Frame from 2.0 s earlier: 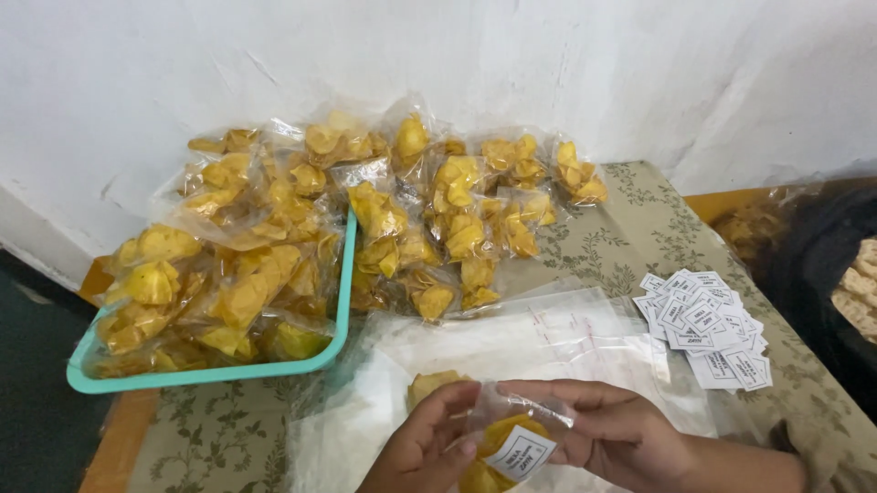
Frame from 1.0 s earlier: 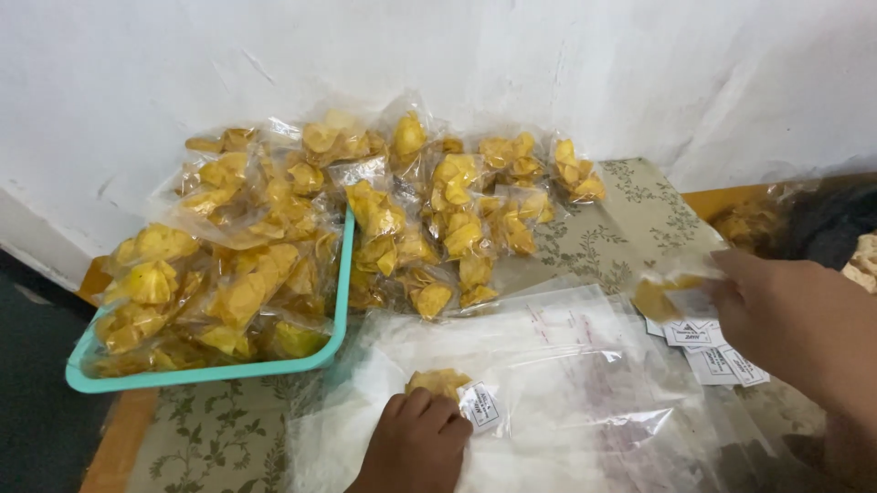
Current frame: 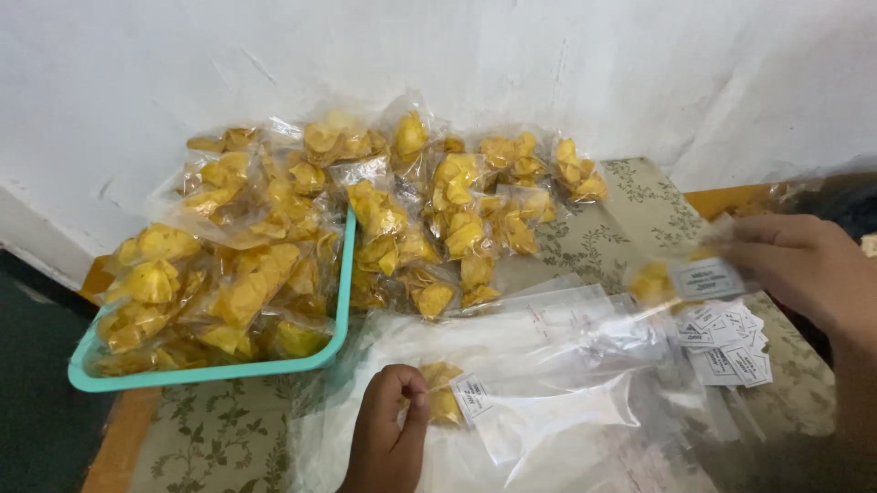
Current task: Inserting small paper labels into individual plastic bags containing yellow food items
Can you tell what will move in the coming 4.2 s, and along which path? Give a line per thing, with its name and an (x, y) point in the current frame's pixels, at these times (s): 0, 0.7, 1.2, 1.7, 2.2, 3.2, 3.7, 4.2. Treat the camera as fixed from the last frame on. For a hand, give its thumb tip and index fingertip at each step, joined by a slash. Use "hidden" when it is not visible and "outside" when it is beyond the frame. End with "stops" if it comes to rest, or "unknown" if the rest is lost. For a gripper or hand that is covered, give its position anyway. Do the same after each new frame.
labelled bag of yellow chips: (671, 281) (666, 364) (600, 384) (602, 433) (558, 453) (464, 449) stops
left hand: (419, 393)/(424, 395) (419, 394)/(425, 393) (439, 400)/(442, 371) (499, 475)/(469, 367) (506, 484)/(473, 369) (498, 474)/(481, 381) (502, 490)/(481, 387) (507, 483)/(479, 378)
right hand: (721, 256)/(700, 259) (681, 302)/(670, 303) (626, 327)/(610, 335) (617, 370)/(599, 375) (568, 418)/(597, 419) (513, 466)/(516, 452) (633, 451)/(556, 401) (769, 237)/(744, 235)

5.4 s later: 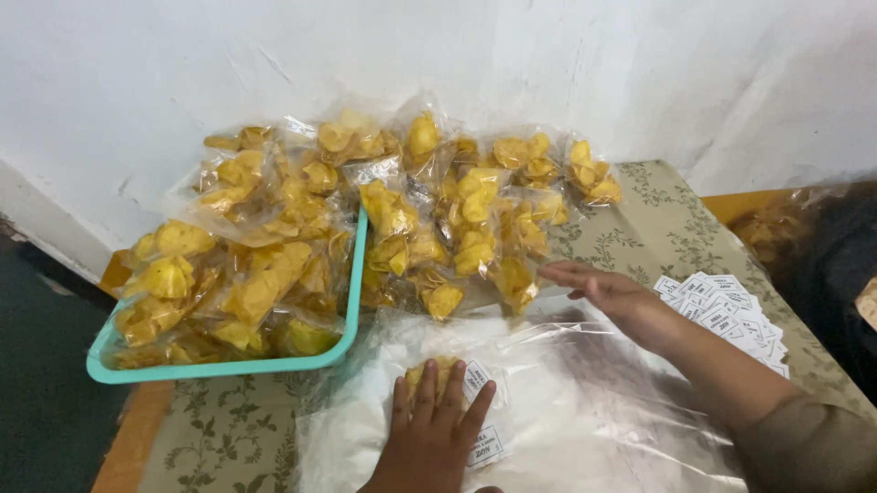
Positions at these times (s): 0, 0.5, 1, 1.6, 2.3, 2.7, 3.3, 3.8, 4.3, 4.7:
small bag of yellow chips: (515, 279) (528, 352) (482, 460) (474, 416) stops
small white paper label: hidden hidden hidden hidden hidden (689, 279) (673, 243) (595, 360) (560, 403) (519, 398)
left hand: (497, 454)/(490, 384) (495, 482)/(497, 406) (484, 451)/(485, 425) (479, 452)/(456, 386) (481, 451)/(446, 390) (480, 451)/(449, 390) (481, 448)/(451, 389) (477, 449)/(452, 388) (476, 455)/(460, 391) (476, 443)/(464, 389)
right hand: (589, 276)/(544, 273) (651, 456)/(573, 393) (596, 455)/(561, 445) (622, 333)/(615, 339) (686, 311)/(702, 294) (699, 274)/(692, 278) (689, 235)/(684, 233) (627, 336)/(602, 338) (561, 421)/(543, 405) (550, 392)/(529, 379)

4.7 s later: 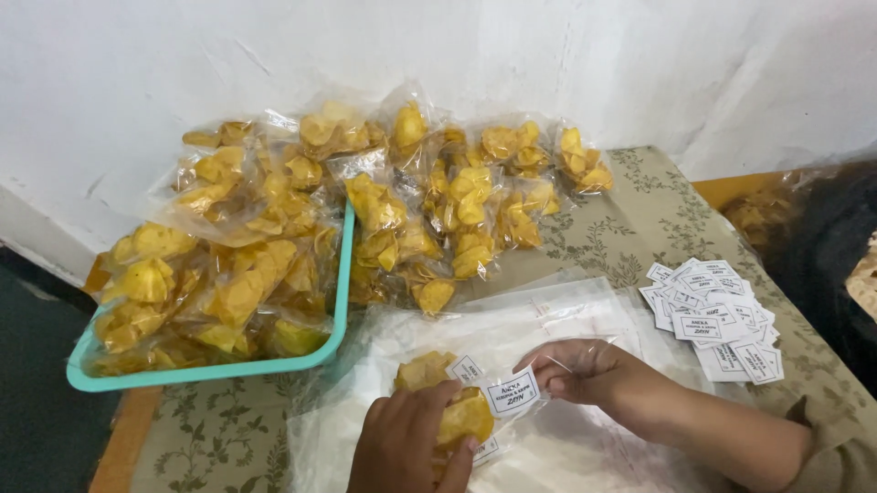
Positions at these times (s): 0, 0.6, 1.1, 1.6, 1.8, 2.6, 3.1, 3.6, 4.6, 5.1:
small bag of yellow chips: (463, 418) (463, 418) (467, 419) (467, 420) (469, 421) (478, 440) (500, 473) (584, 426) (736, 341) (662, 305)
small white paper label: (513, 393) (515, 403) (505, 414) (489, 426) (491, 425) (470, 421) (492, 484) (576, 423) (724, 316) (657, 281)
large clear plastic bag: (570, 414) (570, 414) (570, 414) (570, 414) (570, 414) (570, 414) (570, 414) (570, 414) (587, 424) (583, 414)
left hand: (470, 441)/(456, 387) (469, 436)/(455, 390) (477, 439)/(465, 407) (480, 446)/(467, 409) (477, 446)/(469, 413) (467, 430)/(459, 394) (468, 438)/(476, 440) (491, 492)/(508, 463) (437, 398)/(439, 396) (471, 428)/(463, 398)
right hand: (543, 386)/(522, 373) (536, 392)/(530, 392) (533, 399)/(526, 396) (543, 390)/(518, 393) (546, 392)/(514, 393) (575, 397)/(551, 342) (550, 430)/(550, 442) (554, 483)/(522, 458) (745, 294)/(730, 315) (682, 266)/(673, 285)

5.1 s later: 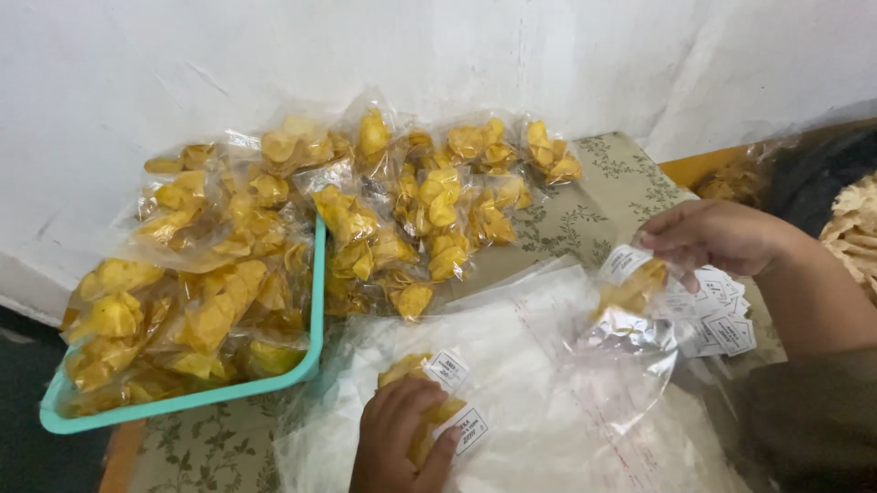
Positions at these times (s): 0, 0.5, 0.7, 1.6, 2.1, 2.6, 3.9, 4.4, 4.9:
small bag of yellow chips: (630, 288) (614, 277) (640, 335) (570, 450) (535, 455) (498, 469) (486, 483) stops
small bag of yellow chips: (438, 199) (438, 199) (438, 199) (438, 199) (438, 199) (438, 199) (438, 199) (436, 200) (489, 186)
small white paper label: (623, 264) (616, 249) (612, 272) (582, 428) (555, 440) (507, 465) (490, 484) stops
left hand: (452, 428)/(442, 399) (461, 436)/(450, 398) (465, 437)/(452, 397) outside/(460, 378) (460, 430)/(476, 398) (486, 449)/(494, 421) (497, 450)/(502, 427) (495, 450)/(503, 425) (485, 459)/(484, 402)
right hand: (647, 247)/(640, 267) (651, 251)/(641, 265) (651, 310)/(637, 327) (591, 398)/(593, 405) (578, 412)/(558, 420) (554, 433)/(542, 455) (545, 243)/(504, 248) (502, 229)/(470, 242) (610, 199)/(534, 199)

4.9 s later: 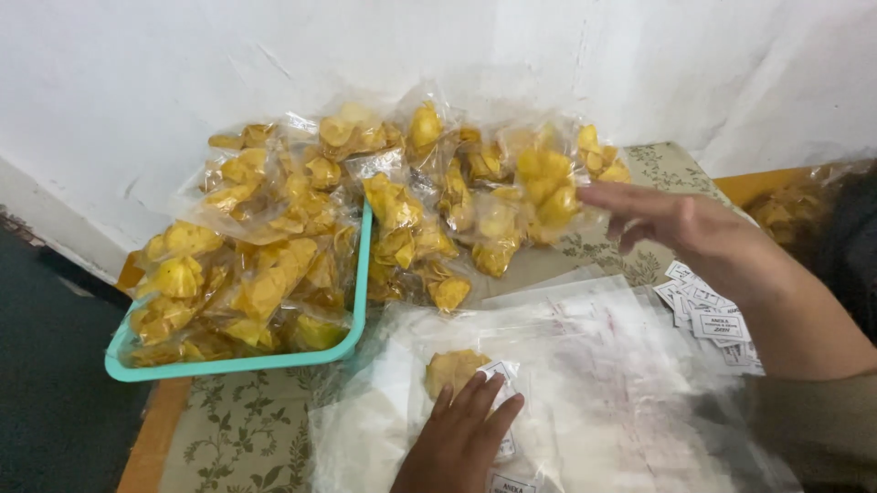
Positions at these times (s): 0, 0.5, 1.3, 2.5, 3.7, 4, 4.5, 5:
small bag of yellow chips: (548, 186) (490, 459) (501, 450) (497, 441) (499, 449) (499, 450) (505, 443) (490, 434)
small white paper label: hidden hidden hidden hidden (693, 205) (634, 308) (607, 383) (531, 390)
left hand: (515, 458)/(517, 402) (508, 476)/(507, 431) (511, 465)/(509, 417) (489, 454)/(499, 415) (501, 459)/(501, 418) (506, 466)/(503, 426) (507, 466)/(500, 423) (495, 438)/(493, 416)
right hand: (681, 210)/(593, 203) (618, 426)/(543, 434) (660, 291)/(601, 322) (697, 270)/(725, 264) (690, 206)/(688, 215) (645, 284)/(635, 281) (621, 383)/(589, 389) (542, 384)/(545, 382)

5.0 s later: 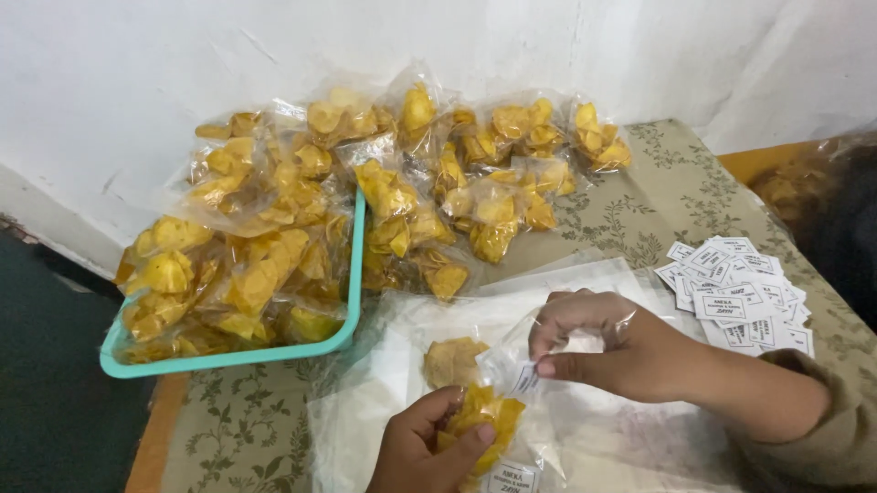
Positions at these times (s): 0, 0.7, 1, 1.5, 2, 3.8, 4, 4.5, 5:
small bag of yellow chips: (484, 423) (484, 415) (481, 415) (476, 426) (483, 430) (866, 430) (791, 434) (739, 397) (689, 391)
small white paper label: (526, 378) (508, 377) (507, 383) (501, 407) (493, 415) (864, 397) (791, 406) (763, 380) (722, 370)
left hand: (492, 426)/(491, 404) (486, 420)/(486, 391) (484, 418)/(478, 392) (485, 423)/(475, 385) (471, 419)/(484, 389) (512, 455)/(501, 405) (519, 470)/(504, 412) (519, 472)/(503, 413) (523, 473)/(505, 400)
right hand: (537, 371)/(540, 369) (519, 365)/(519, 359) (514, 378)/(518, 363) (515, 377)/(499, 372) (651, 270)/(630, 199) (808, 408)/(771, 430) (787, 380)/(767, 393) (768, 358)/(761, 382) (732, 372)/(695, 373)

